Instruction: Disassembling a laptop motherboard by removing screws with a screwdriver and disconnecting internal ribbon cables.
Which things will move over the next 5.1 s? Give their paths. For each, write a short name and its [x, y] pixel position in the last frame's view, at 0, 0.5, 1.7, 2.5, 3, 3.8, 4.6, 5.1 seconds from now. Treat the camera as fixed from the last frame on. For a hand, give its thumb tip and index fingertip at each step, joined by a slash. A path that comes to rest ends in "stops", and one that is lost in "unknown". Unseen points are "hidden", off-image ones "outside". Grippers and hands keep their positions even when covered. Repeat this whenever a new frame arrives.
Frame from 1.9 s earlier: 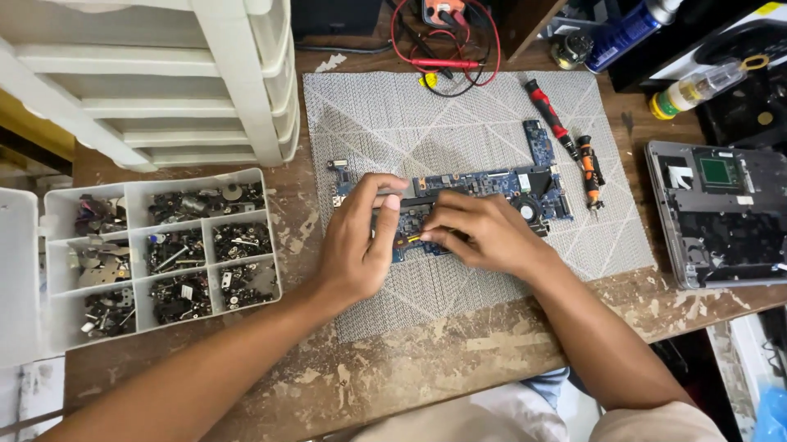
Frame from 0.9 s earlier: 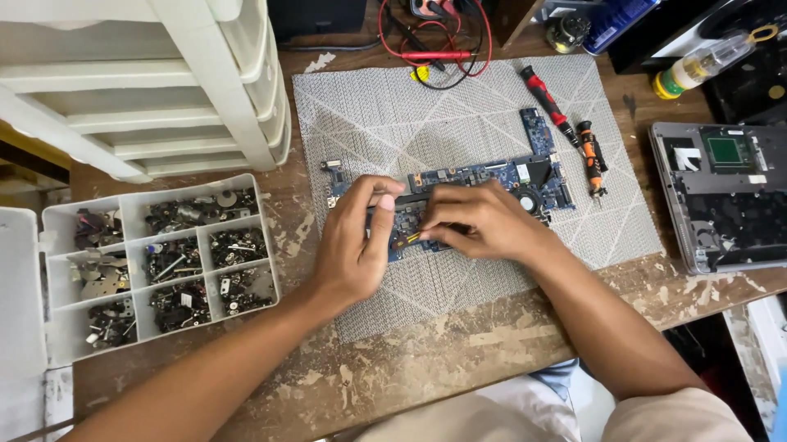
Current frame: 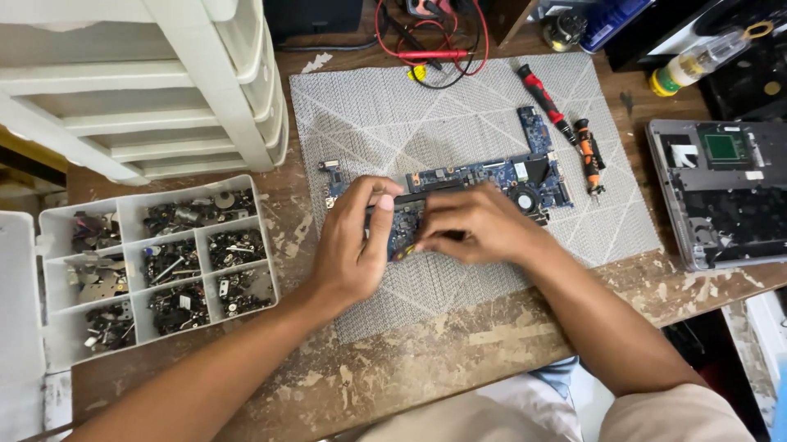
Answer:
yellow-handled toothbrush: [412, 249] [415, 242] [405, 242] [408, 247] [408, 247] [412, 248] [405, 234] [412, 235]

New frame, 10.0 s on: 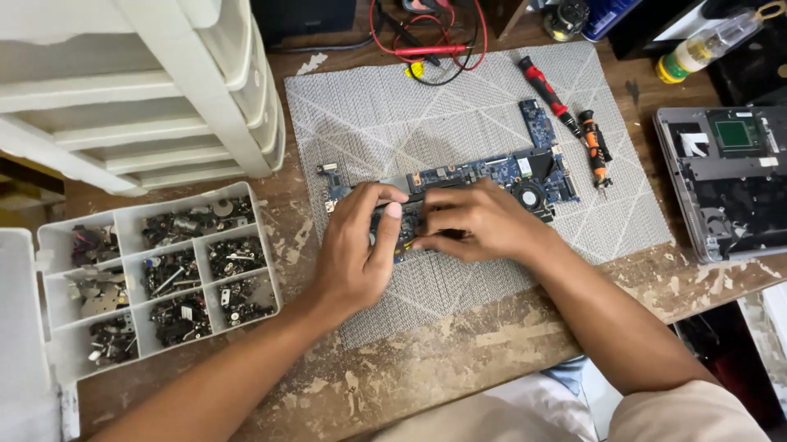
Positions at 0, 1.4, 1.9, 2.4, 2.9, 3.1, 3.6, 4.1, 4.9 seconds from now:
yellow-handled toothbrush: [409, 244] [421, 242] [418, 244] [413, 240] [430, 232] [419, 239] [434, 236] [432, 238] [453, 221]
right hand: [420, 243]/[426, 242] [432, 239]/[440, 239] [430, 241]/[438, 241] [425, 239]/[435, 239] [437, 230]/[449, 230] [430, 239]/[441, 239] [443, 232]/[456, 231] [440, 237]/[453, 235] [461, 220]/[469, 219]

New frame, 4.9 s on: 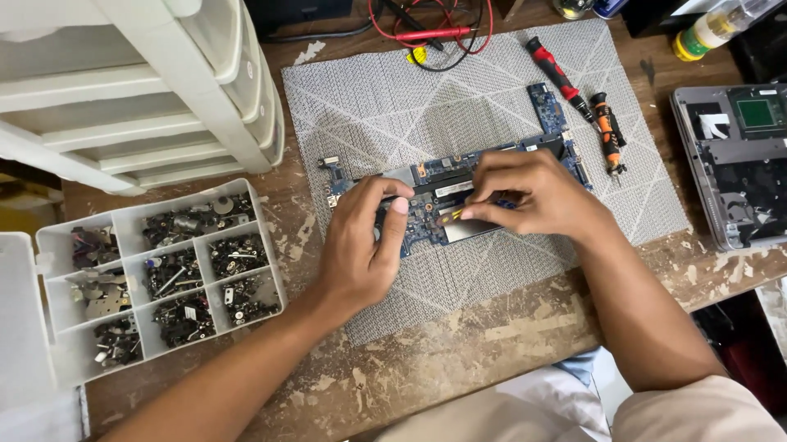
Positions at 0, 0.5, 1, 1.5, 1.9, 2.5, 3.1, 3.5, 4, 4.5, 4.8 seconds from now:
yellow-handled toothbrush: [459, 214] [429, 219] [430, 220] [437, 236] [433, 235] [438, 221] [443, 209] [447, 218] [487, 255] [447, 212] [450, 215]
right hand: [467, 212]/[475, 211] [438, 218]/[454, 217] [436, 217]/[456, 218] [444, 235]/[457, 232] [445, 234]/[458, 233] [445, 222]/[461, 221] [448, 208]/[461, 206] [461, 216]/[471, 222] [452, 227]/[459, 243] [458, 219]/[464, 228] [466, 217]/[468, 224]

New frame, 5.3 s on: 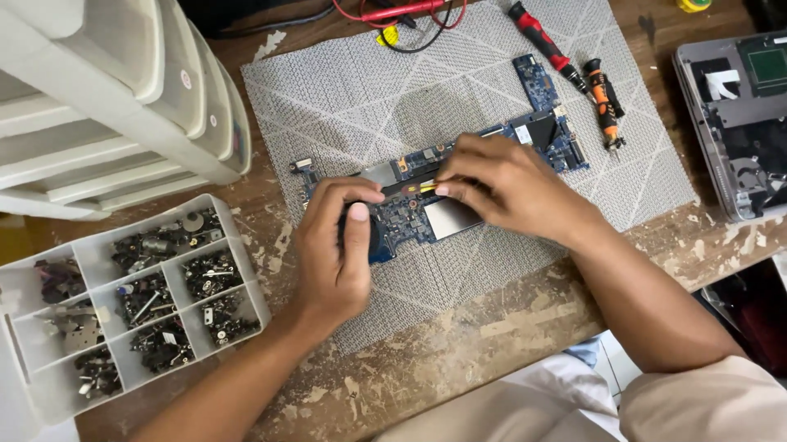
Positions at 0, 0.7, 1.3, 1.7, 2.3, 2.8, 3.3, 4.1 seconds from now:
yellow-handled toothbrush: [429, 187] [393, 212] [410, 209] [426, 192] [487, 139] [469, 140] [530, 84] [592, 135]
left hand: [359, 206]/[385, 201] [331, 215]/[376, 198] [335, 218]/[381, 199] [349, 217]/[385, 200] [360, 215]/[387, 204] [363, 213]/[389, 202] [422, 242]/[416, 228] [473, 244]/[461, 165]
right hand: [444, 189]/[446, 195] [417, 211]/[411, 220] [417, 214]/[423, 214] [441, 194]/[448, 198] [484, 140]/[475, 134] [445, 152]/[445, 157] [537, 85]/[532, 72] [586, 68]/[580, 61]

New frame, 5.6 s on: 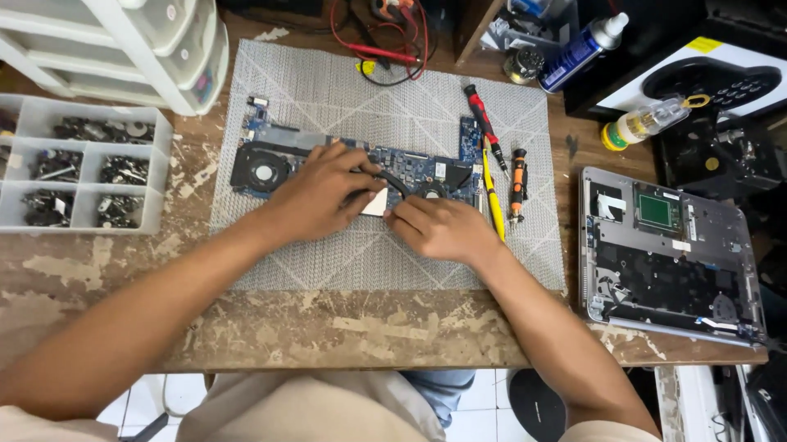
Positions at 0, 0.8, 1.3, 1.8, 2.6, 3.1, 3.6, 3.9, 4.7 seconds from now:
silver rectangular metal shield cover: [373, 203] [370, 202] [366, 202] [368, 203] [367, 201] [361, 199] [360, 199] [360, 200] [361, 156]
left hand: [371, 196]/[376, 196] [369, 197]/[376, 194] [374, 216]/[376, 194] [374, 217]/[376, 193] [372, 219]/[376, 186] [362, 219]/[365, 187] [358, 217]/[358, 187] [360, 216]/[360, 185] [347, 171]/[354, 162]
right hand: [396, 219]/[399, 224] [395, 222]/[395, 231] [397, 224]/[398, 231] [396, 224]/[398, 232] [390, 224]/[388, 196] [385, 219]/[379, 201] [385, 220]/[382, 206] [383, 215]/[381, 206] [398, 186]/[392, 172]

